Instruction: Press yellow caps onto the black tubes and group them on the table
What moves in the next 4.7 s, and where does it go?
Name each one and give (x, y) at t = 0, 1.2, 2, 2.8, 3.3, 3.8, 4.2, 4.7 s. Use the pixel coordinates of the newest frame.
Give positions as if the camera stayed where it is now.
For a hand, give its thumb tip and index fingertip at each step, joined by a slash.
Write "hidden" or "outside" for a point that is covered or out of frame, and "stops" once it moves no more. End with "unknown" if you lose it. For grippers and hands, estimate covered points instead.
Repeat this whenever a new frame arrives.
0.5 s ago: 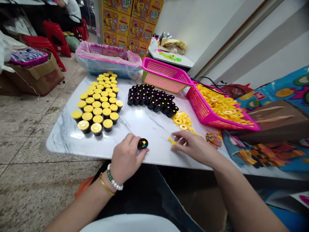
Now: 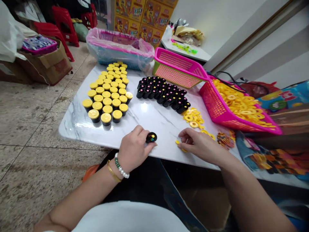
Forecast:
black tube: (151, 137) (151, 139) (152, 138) (150, 139) (148, 138) (134, 108) stops
yellow cap: (180, 144) (154, 138) (154, 135) (153, 136) (151, 136) (134, 104) stops
left hand: (154, 144)/(150, 136) (153, 143)/(150, 140) (154, 142)/(151, 136) (155, 144)/(151, 138) (153, 142)/(147, 138) (149, 139)/(146, 129) (151, 140)/(149, 137) (155, 142)/(150, 135)
right hand: (181, 145)/(180, 141) (151, 135)/(154, 133) (151, 133)/(156, 136) (159, 124)/(153, 128) (148, 138)/(150, 138) (133, 100)/(133, 104) (185, 106)/(183, 106) (174, 123)/(173, 124)

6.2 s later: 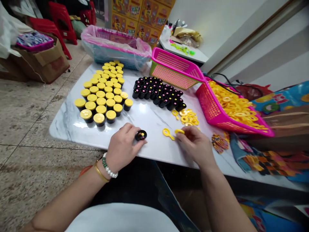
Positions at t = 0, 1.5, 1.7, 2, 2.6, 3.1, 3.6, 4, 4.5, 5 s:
black tube: (141, 135) (139, 136) (139, 136) (139, 136) (140, 136) (140, 133) (138, 134) (135, 138) (136, 137) (127, 117)
yellow cap: (180, 131) (140, 135) (141, 134) (141, 134) (142, 133) (144, 130) (142, 128) (140, 136) (141, 136) (127, 114)
left hand: (144, 140)/(141, 132) (145, 140)/(141, 137) (144, 141)/(140, 138) (143, 140)/(140, 138) (143, 134)/(146, 131) (143, 139)/(144, 131) (143, 129)/(137, 142) (143, 143)/(142, 137) (142, 141)/(142, 137) (134, 135)/(134, 131)
right hand: (176, 133)/(177, 132) (140, 132)/(144, 132) (140, 131)/(145, 132) (140, 132)/(144, 132) (140, 131)/(145, 130) (139, 135)/(144, 132) (138, 135)/(142, 127) (148, 131)/(145, 132) (137, 136)/(140, 131) (128, 112)/(131, 114)

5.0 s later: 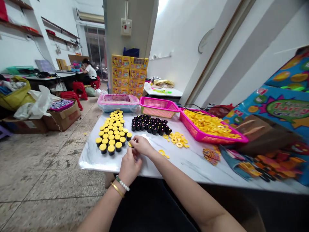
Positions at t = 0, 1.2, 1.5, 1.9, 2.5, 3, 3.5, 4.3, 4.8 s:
yellow cap: (163, 153) (163, 153) (163, 153) (162, 167) (156, 144) (155, 146) stops
left hand: (138, 158)/(137, 155) (154, 147)/(152, 137) (155, 148)/(155, 142) (153, 148)/(154, 143) (152, 148)/(157, 146) (154, 147)/(157, 146) (153, 147)/(154, 149) (154, 148)/(155, 150) unknown
right hand: (131, 142)/(133, 143) (157, 143)/(156, 144) (162, 146)/(160, 145) (166, 178)/(159, 162) (153, 140)/(154, 142) (153, 142)/(155, 143) (152, 141)/(155, 142) (150, 143)/(154, 143) unknown

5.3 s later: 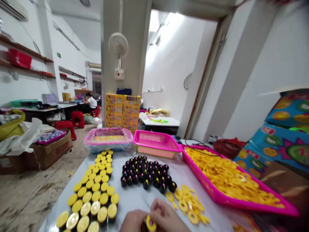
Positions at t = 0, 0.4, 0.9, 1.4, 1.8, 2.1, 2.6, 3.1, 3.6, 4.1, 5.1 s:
black tube: (144, 225) (144, 224) (147, 229) (129, 198) (117, 186) stops
yellow cap: (151, 224) (150, 222) (150, 226) (130, 191) (118, 181) stops
black tube: hidden hidden hidden hidden hidden (123, 182) (149, 224) (149, 228) (149, 229) (149, 229) (146, 230)
yellow cap: hidden hidden hidden hidden hidden hidden hidden (187, 213) outside outside (148, 225)
right hand: (148, 208)/(153, 212) (155, 213)/(151, 212) (146, 228)/(146, 216) (125, 197)/(131, 194) (121, 191)/(122, 189) (125, 185)/(124, 185) outside (186, 216)/(195, 222) outside/(172, 226) outside (144, 217)/(151, 221)

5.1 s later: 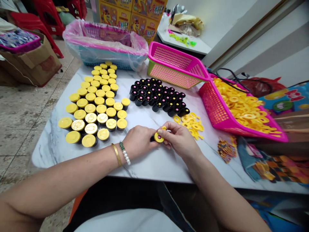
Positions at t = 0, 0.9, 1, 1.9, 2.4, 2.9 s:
yellow cap: (159, 136) (160, 139) (162, 135) (155, 139) (162, 140) (161, 129)
left hand: (159, 142)/(159, 141) (171, 131)/(160, 148) (172, 127)/(161, 147) (160, 148)/(162, 149) (162, 148)/(161, 150) (158, 148)/(150, 136)
right hand: (157, 131)/(161, 133) (158, 130)/(159, 132) (160, 128)/(159, 133) (153, 138)/(157, 136) (160, 134)/(160, 139) (155, 138)/(160, 134)

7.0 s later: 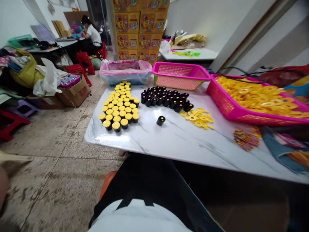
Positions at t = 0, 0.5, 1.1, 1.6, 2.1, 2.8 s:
yellow cap: hidden hidden (203, 120) (195, 127) (170, 153) (163, 118)

